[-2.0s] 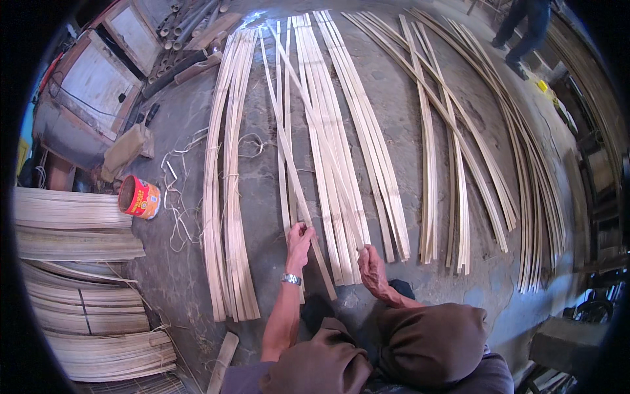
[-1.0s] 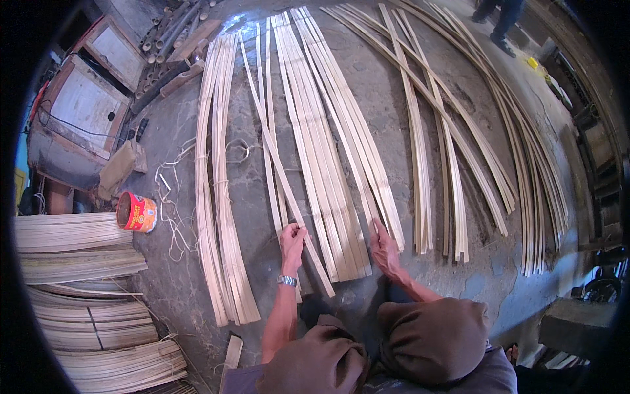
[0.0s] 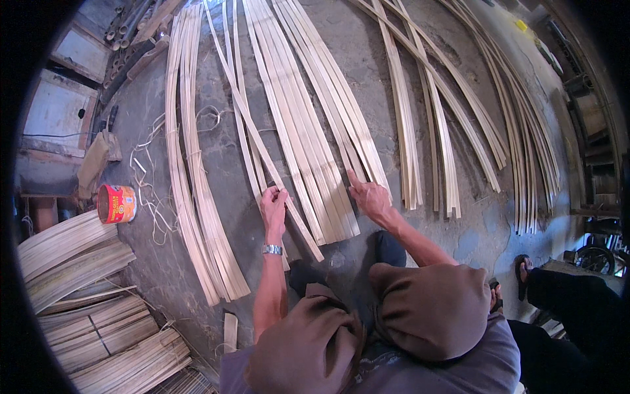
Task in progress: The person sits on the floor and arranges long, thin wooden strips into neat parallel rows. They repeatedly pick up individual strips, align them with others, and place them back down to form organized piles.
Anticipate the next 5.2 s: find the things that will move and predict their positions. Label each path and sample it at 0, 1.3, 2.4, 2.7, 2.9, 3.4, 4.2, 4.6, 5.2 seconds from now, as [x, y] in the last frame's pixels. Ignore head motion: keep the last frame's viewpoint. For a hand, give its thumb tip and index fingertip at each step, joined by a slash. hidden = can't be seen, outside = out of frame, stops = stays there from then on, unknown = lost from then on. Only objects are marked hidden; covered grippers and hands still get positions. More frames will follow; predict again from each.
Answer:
long pale bamboo strip: [323, 98] [320, 83] [320, 83] [320, 83] [320, 83] hidden hidden hidden hidden
long pale bamboo strip: [246, 116] [269, 103] [310, 81] [300, 82] [290, 80] [307, 72] [310, 87] [314, 86] hidden
left hand: [284, 190]/[281, 188] [304, 176]/[304, 172] [350, 190]/[340, 167] [342, 192]/[331, 169] [338, 188]/[327, 165] [334, 178]/[323, 155] [338, 179]/[332, 159] [337, 163]/[326, 149] [352, 173]/[333, 155]
right hand: [352, 190]/[352, 170] [330, 216]/[331, 196] [357, 188]/[359, 173] [352, 188]/[353, 174] [350, 183]/[350, 167] [352, 182]/[354, 166] [348, 188]/[349, 170] [346, 190]/[348, 171] [362, 182]/[363, 167]

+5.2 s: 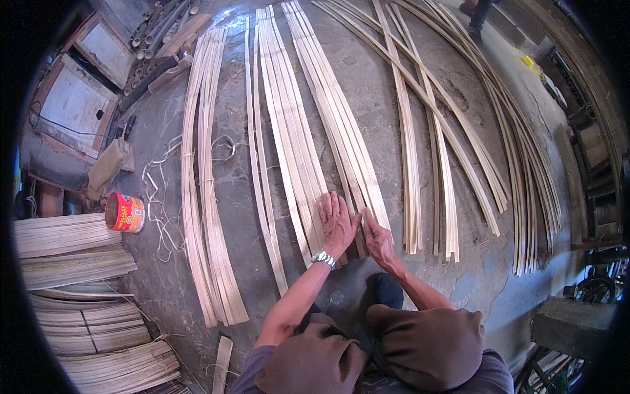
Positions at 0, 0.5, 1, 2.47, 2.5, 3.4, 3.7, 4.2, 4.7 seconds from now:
long pale bamboo strip: [346, 120] [352, 117] [365, 122] [358, 126] [356, 124] [366, 151] stops
long pale bamboo strip: hidden hidden hidden [322, 128] [321, 127] [332, 144] [337, 151] stops
left hand: [356, 215]/[340, 197] [358, 217]/[342, 198] [357, 217]/[343, 198] [342, 209]/[335, 199] [341, 207]/[333, 197] [348, 207]/[337, 198] stops
right hand: [365, 225]/[367, 210] [378, 220]/[382, 203] [393, 211]/[394, 197] [385, 215]/[387, 199] [382, 215]/[384, 200] [359, 225]/[360, 213] [357, 227]/[357, 214] [358, 230]/[359, 218] [368, 228]/[367, 216]

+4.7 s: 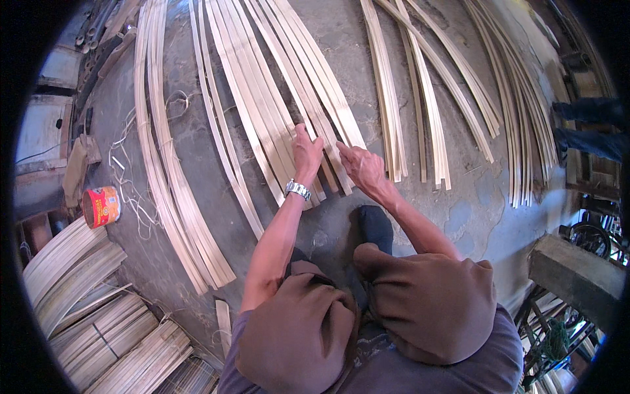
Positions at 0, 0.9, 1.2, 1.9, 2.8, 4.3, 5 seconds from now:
long pale bamboo strip: [287, 79] [273, 66] [273, 67] [247, 69] [247, 69] hidden hidden
long pale bamboo strip: [215, 97] [215, 97] [215, 97] [215, 97] [212, 103] [233, 51] [277, 62]
left hand: [318, 138]/[304, 129] [319, 144]/[304, 130] [321, 147]/[304, 132] [286, 164]/[269, 153] [258, 177]/[260, 176] [279, 150]/[271, 144] [316, 161]/[305, 143]
right hand: [344, 157]/[341, 144] [329, 190]/[329, 166] [330, 194]/[330, 167] [331, 190]/[334, 164] [280, 216]/[279, 214] [298, 200]/[293, 172] [335, 182]/[335, 158]

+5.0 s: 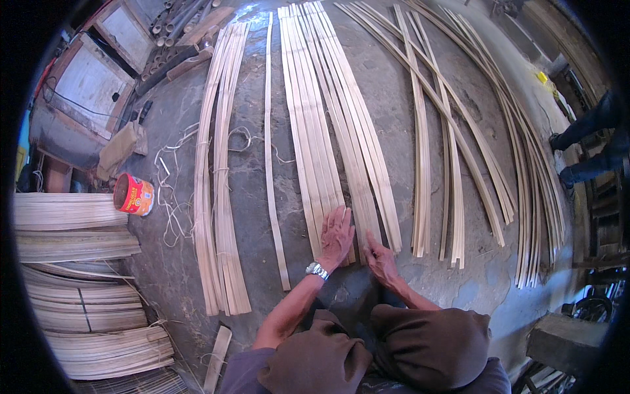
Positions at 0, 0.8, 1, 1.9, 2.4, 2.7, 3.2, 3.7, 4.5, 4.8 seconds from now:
long pale bamboo strip: hidden hidden hidden hidden hidden [338, 136] [347, 134] [382, 127] [379, 139] [384, 144]
left hand: [352, 227]/[346, 210] [340, 234]/[331, 212] [340, 233]/[332, 212] [352, 218]/[342, 198] [353, 218]/[341, 196] [351, 217]/[337, 197] [355, 218]/[343, 201] [358, 229]/[347, 207] stops
right hand: [365, 249]/[369, 229] [348, 256]/[354, 234] [351, 250]/[358, 229] [354, 252]/[356, 229] [353, 258]/[362, 233] [356, 259]/[359, 236] [365, 241]/[372, 223] [402, 218]/[405, 205] stops

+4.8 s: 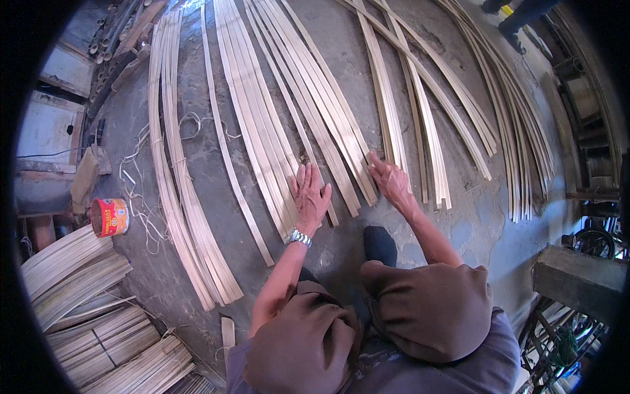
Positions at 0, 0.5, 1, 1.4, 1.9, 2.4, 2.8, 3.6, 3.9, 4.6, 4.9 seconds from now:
long pale bamboo strip: [340, 91] [337, 85] [316, 80] [316, 83] [310, 82] [307, 87] [310, 88] [312, 94] [307, 88] stops
long pale bamboo strip: [290, 100] [290, 100] [286, 89] [290, 89] [284, 88] [287, 91] [290, 92] [292, 99] [287, 95] stops
left hand: [328, 185]/[313, 164] [331, 186]/[314, 164] [331, 180]/[314, 163] [332, 173]/[314, 161] [327, 163]/[307, 151] [326, 157]/[316, 157] [324, 152]/[321, 158] [315, 152]/[316, 157] [313, 152]/[312, 159] [321, 146]/[319, 144] [319, 147]/[319, 143]
right hand: [372, 170]/[372, 154] [374, 167]/[377, 151] [351, 177]/[354, 161] [346, 188]/[348, 170] [342, 186]/[343, 170] [346, 182]/[346, 167] [346, 183]/[346, 167] [342, 189]/[343, 172] [342, 191]/[342, 174] [345, 189]/[344, 171] [345, 191]/[347, 171]

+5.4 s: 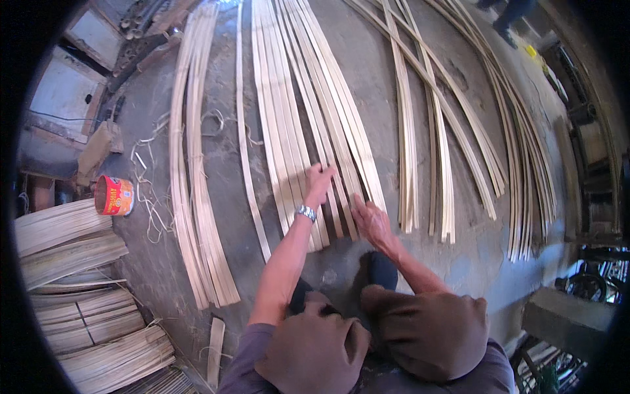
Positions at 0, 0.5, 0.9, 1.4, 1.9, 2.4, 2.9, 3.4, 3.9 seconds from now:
long pale bamboo strip: [333, 110] [342, 121] [342, 122] hidden hidden hidden hidden hidden hidden
long pale bamboo strip: [309, 110] [318, 121] [317, 122] [322, 110] [322, 111] [325, 112] [326, 109] [328, 126] [328, 126]
left hand: [332, 170]/[329, 172] [339, 171]/[332, 167] [332, 171]/[326, 164] [336, 174]/[337, 170] [337, 175]/[332, 173] [339, 176]/[333, 171] [357, 175]/[352, 166] [353, 195]/[347, 174] [353, 195]/[346, 174]
right hand: [355, 210]/[357, 194] [357, 212]/[361, 194] [358, 213]/[361, 193] [343, 228]/[348, 205] [344, 227]/[348, 203] [346, 226]/[349, 201] [365, 215]/[367, 195] [365, 211]/[365, 191] [362, 216]/[363, 196]

